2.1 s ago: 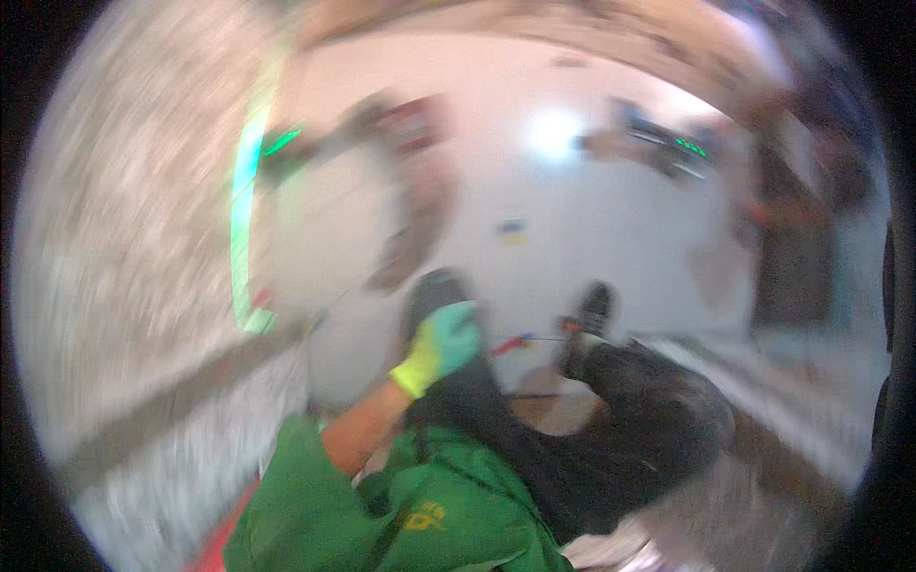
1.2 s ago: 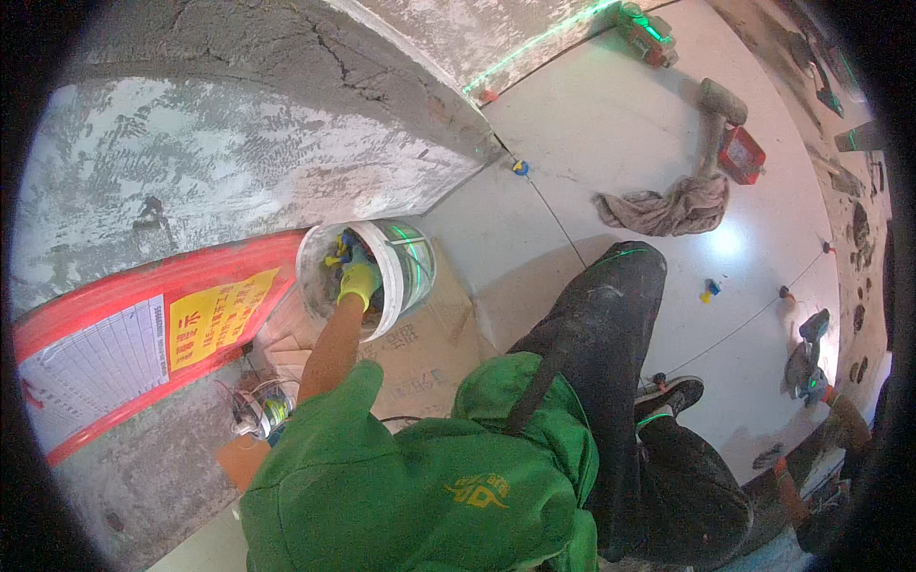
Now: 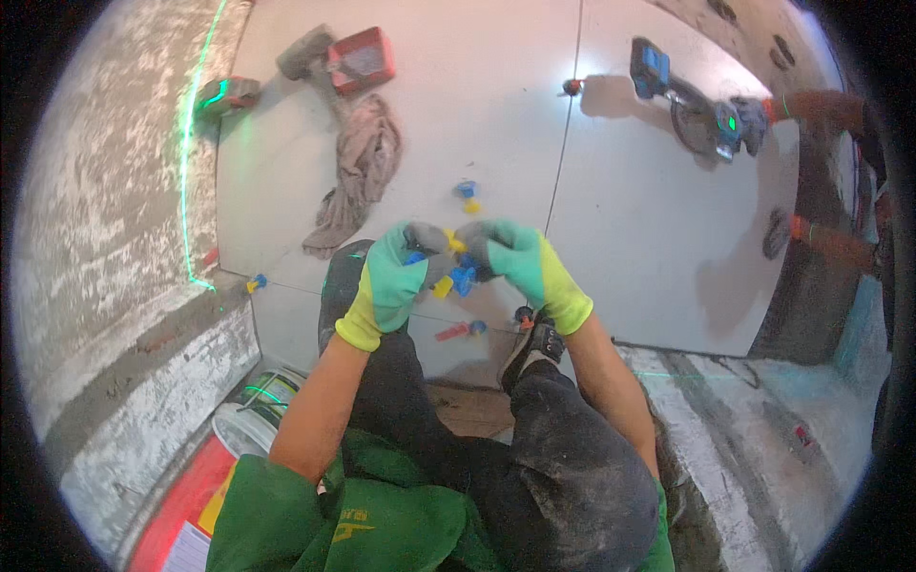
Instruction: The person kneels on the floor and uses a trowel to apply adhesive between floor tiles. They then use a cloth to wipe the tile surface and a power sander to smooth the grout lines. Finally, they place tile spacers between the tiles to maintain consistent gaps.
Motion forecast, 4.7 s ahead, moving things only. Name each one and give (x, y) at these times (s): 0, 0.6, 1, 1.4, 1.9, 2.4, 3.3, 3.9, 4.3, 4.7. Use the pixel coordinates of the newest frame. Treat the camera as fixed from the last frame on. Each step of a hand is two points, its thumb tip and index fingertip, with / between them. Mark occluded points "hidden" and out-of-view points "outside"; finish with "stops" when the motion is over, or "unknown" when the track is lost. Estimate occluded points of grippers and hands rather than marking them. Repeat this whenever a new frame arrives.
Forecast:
blue and yellow tile leveler: (455, 243) (539, 203) (560, 190) (555, 188) hidden hidden (548, 198) (555, 193) stops
blue and yellow tile leveler: (458, 280) (502, 256) (532, 238) (443, 240) stops
left hand: (431, 264)/(429, 239) (521, 215)/(512, 227) (551, 197)/(536, 206) (544, 199)/(531, 205) (523, 197)/(517, 195) (520, 196)/(518, 193) (534, 199)/(517, 197) (474, 235)/(445, 223) (472, 229)/(448, 220) (473, 234)/(453, 220)
right hand: (480, 246)/(464, 228) (587, 227)/(564, 225) (606, 233)/(583, 226) (536, 208)/(545, 197) (541, 197)/(533, 184) (530, 206)/(533, 199) (532, 201)/(538, 194) (573, 316)/(581, 305) (576, 344)/(563, 347) (562, 340)/(558, 350)

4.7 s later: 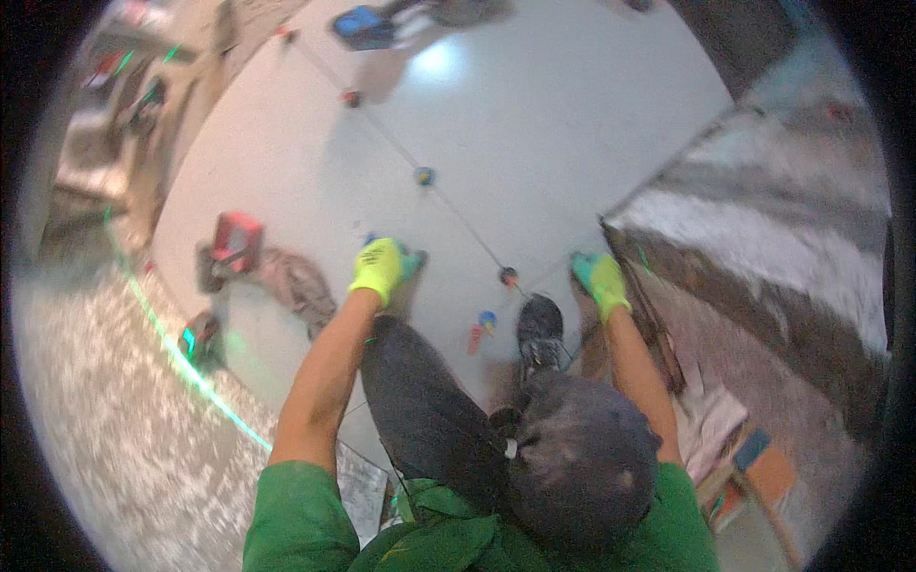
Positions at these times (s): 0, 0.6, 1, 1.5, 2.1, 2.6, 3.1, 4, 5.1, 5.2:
red spacer box with steel ruler: (238, 240) (234, 243) (391, 151) (524, 60) (568, 28) (723, 73) (725, 71) outside outside outside
blue and black cordless tile vibrator: (408, 17) (408, 17) (408, 17) (408, 17) (408, 17) (408, 17) (408, 17) (408, 17) (408, 17) outside
left hand: (421, 258)/(403, 263) (245, 281)/(225, 272) (384, 212)/(400, 187) (512, 91)/(516, 77) (507, 89)/(498, 59) (517, 121)/(509, 90) (521, 137)/(510, 122) (532, 78)/(516, 50) (496, 14)/outside (481, 7)/outside
right hand: (574, 256)/(584, 265) (597, 259)/(601, 269) (505, 231)/(518, 145) (536, 109)/(576, 54) (586, 44)/(592, 18) (724, 78)/(722, 77) (724, 78)/(723, 76) (622, 2)/outside outside outside

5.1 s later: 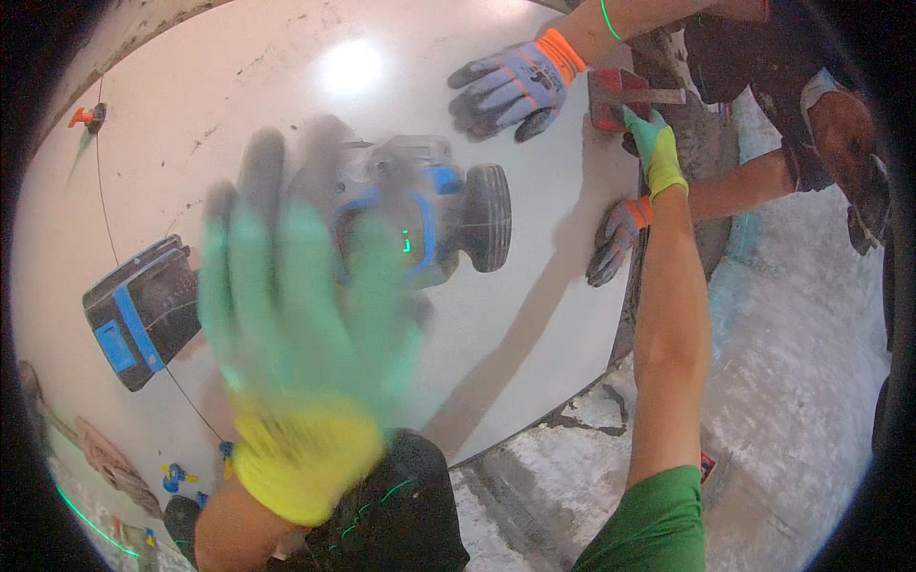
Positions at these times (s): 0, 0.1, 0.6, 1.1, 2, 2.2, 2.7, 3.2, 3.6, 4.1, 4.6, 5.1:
red spacer box with steel ruler: (618, 100) (619, 99) (628, 96) (630, 96) (591, 351) (605, 354) (607, 354) (609, 352) (607, 331) (404, 423) (406, 506) (408, 510)
blue and black cordless tile vibrator: (351, 240) (336, 250) (423, 440) (419, 438) (182, 161) hidden hidden hidden hidden hidden hidden hidden
left hand: (389, 322)/(381, 257) (376, 278)/(365, 221) (487, 440)/(486, 428) (491, 435)/(488, 412) (220, 370)/(217, 301) (209, 378)/(204, 308) (229, 370)/(231, 293) (250, 381)/(246, 294) (268, 356)/(263, 287) (180, 473)/(154, 453) (143, 443)/(131, 425) (138, 452)/(128, 436)
right hand: (618, 106)/(625, 108) (620, 105)/(625, 105) (633, 104)/(634, 103) (636, 105)/(637, 102) (579, 373)/(597, 347) (603, 368)/(604, 362) (603, 369)/(603, 363) (607, 368)/(604, 362) (610, 338)/(606, 338) (401, 455)/(440, 415) (391, 519)/(401, 508) (395, 525)/(409, 514)

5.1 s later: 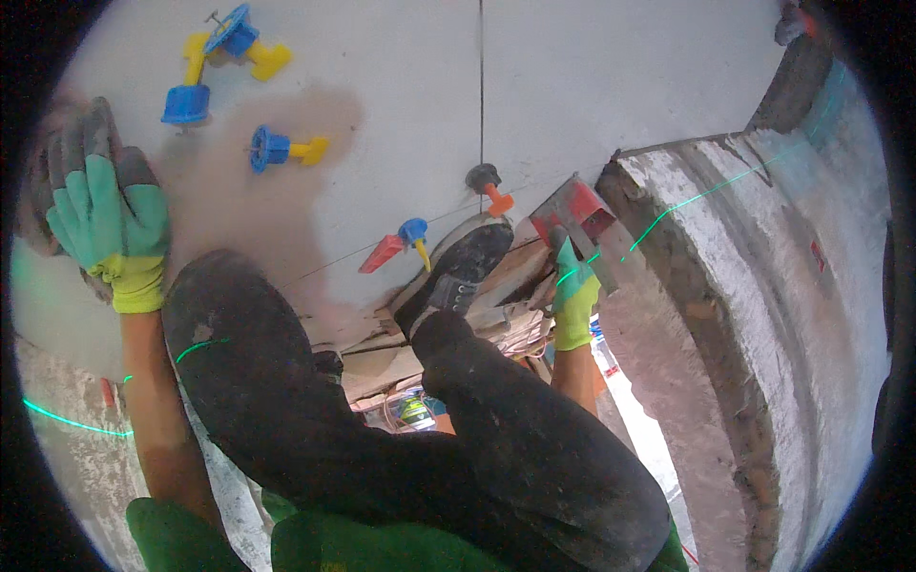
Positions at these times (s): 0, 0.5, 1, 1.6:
red spacer box with steel ruler: (574, 216) (574, 219) (575, 219) (619, 135)
left hand: (114, 148)/(101, 105) (105, 171)/(96, 162) (108, 176)/(97, 155) (152, 156)/(127, 125)
right hand: (559, 238)/(567, 227) (556, 247)/(562, 235) (557, 242)/(571, 231) (565, 187)/(617, 140)

